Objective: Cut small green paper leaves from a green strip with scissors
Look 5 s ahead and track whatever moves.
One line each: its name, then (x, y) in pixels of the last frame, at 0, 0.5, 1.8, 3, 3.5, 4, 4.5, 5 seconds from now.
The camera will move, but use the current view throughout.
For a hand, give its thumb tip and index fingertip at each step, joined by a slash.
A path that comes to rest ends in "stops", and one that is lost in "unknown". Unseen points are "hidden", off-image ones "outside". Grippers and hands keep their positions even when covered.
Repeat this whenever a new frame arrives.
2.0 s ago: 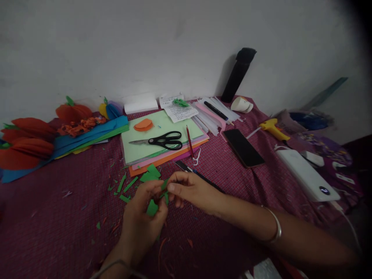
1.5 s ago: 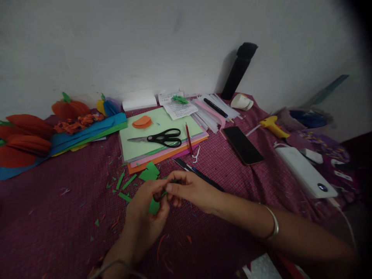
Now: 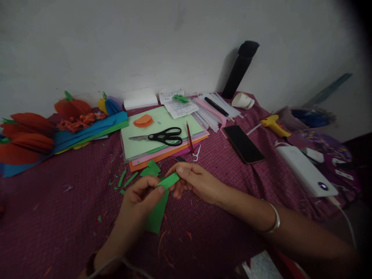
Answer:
black-handled scissors: (158, 137) (158, 137) (158, 137) (158, 137) (158, 137) (156, 138) (162, 131) (165, 188)
small green paper piece: (169, 181) (166, 186) (164, 191) (169, 187) (158, 180) (140, 174) (134, 172) (121, 169)
left hand: (163, 186)/(160, 194) (164, 188)/(160, 190) (163, 190)/(152, 195) (168, 190)/(167, 195) (157, 178)/(162, 197) (148, 173)/(149, 187) (139, 173)/(138, 176) (118, 172)/(118, 172)
right hand: (175, 169)/(170, 179) (168, 186)/(169, 185) (172, 190)/(170, 190) (172, 187)/(177, 189) (166, 185)/(169, 190) (176, 138)/(167, 134) (173, 140)/(166, 128) (175, 219)/(162, 183)

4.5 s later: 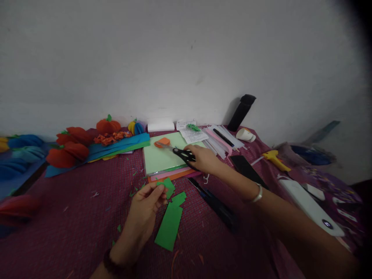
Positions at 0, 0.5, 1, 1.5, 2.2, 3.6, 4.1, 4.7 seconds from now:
black-handled scissors: (180, 153) (188, 200) (184, 201) (185, 201) (184, 204) stops
small green paper piece: (162, 184) (155, 180) (160, 182) stops
left hand: (167, 186)/(164, 188) (154, 182)/(152, 183) (160, 183)/(158, 187) (161, 182)/(159, 187) (164, 184)/(162, 187) stops
right hand: (189, 161)/(184, 151) (200, 225)/(183, 197) (189, 215)/(177, 198) (189, 216)/(179, 201) (189, 221)/(181, 212) (189, 218)/(181, 209) (189, 221)/(182, 210) (190, 219)/(183, 211)

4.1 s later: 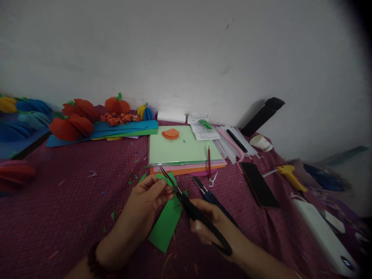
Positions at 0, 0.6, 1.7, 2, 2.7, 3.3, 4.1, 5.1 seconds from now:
black-handled scissors: (188, 207) (189, 207) (188, 209) (188, 209) (189, 209) (188, 210) (206, 192) (178, 174)
small green paper piece: (163, 177) (164, 178) (165, 183) (165, 183) (166, 184) (164, 184) (166, 180) (171, 184)
left hand: (170, 180)/(168, 181) (170, 180)/(168, 182) (170, 184)/(166, 191) (170, 185)/(166, 191) (169, 187)/(165, 194) (163, 186)/(165, 196) (172, 185)/(168, 191) (174, 186)/(173, 186)
right hand: (191, 229)/(183, 211) (194, 226)/(183, 212) (199, 230)/(185, 215) (198, 230)/(187, 220) (198, 230)/(186, 218) (193, 235)/(183, 215) (203, 200)/(198, 183) (182, 183)/(175, 193)

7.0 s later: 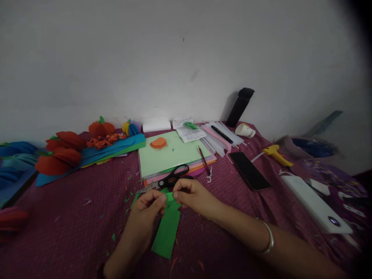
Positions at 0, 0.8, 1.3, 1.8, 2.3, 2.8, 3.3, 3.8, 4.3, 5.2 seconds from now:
red pencil: (203, 160) (203, 160) (202, 150) (218, 161) (194, 248) (186, 237) (222, 193) (215, 216) (220, 226) (223, 238)
small green paper piece: (169, 198) (164, 219) hidden hidden hidden hidden hidden (183, 220) stops
wide green paper strip: (166, 232) (166, 232) (166, 232) (169, 231) (168, 235) (167, 225) (184, 220) (185, 230) stops
left hand: (167, 194)/(165, 206) (160, 253)/(169, 239) (161, 254)/(169, 236) (151, 246)/(171, 237) (159, 255)/(171, 237) (165, 236)/(171, 235) (183, 232)/(183, 241) outside/(187, 240) outside/(187, 241) (178, 261)/(187, 242)
right hand: (172, 195)/(175, 196) (171, 218)/(172, 220) (202, 155)/(202, 150) (210, 152)/(205, 152) (177, 228)/(175, 228) (172, 218)/(169, 216) (216, 202)/(210, 196) (199, 214)/(198, 216) (198, 218)/(197, 221) (199, 225)/(198, 229)

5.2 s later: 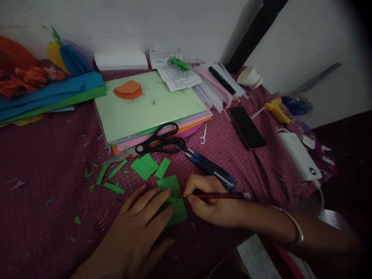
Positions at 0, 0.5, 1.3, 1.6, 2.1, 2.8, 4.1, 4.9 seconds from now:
right hand: (192, 196)/(190, 201) (194, 203)/(194, 209) (196, 193)/(193, 200) (193, 194)/(191, 200) (193, 192)/(192, 198) (194, 196)/(194, 203) (193, 193)/(191, 199) (194, 196)/(192, 203)

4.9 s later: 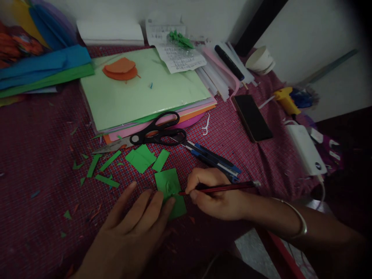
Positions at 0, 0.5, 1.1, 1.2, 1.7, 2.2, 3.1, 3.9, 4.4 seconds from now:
red pencil: (217, 188) (217, 173) (221, 164) (222, 166) (227, 164) (216, 176) (211, 187) (214, 196) (214, 203)
left hand: (167, 226)/(174, 204) (169, 224)/(175, 204) (168, 193)/(175, 194) (170, 192)/(174, 196) (173, 186)/(170, 197) (157, 210)/(170, 201) (167, 227)/(172, 214) (156, 227)/(173, 212) (158, 226)/(174, 211)
right hand: (194, 191)/(192, 199) (194, 177)/(194, 182) (200, 167)/(201, 171) (200, 167)/(201, 170) (209, 162)/(206, 165) (194, 182)/(197, 188) (191, 187)/(186, 190) (192, 198)/(188, 203) (190, 207)/(187, 211)

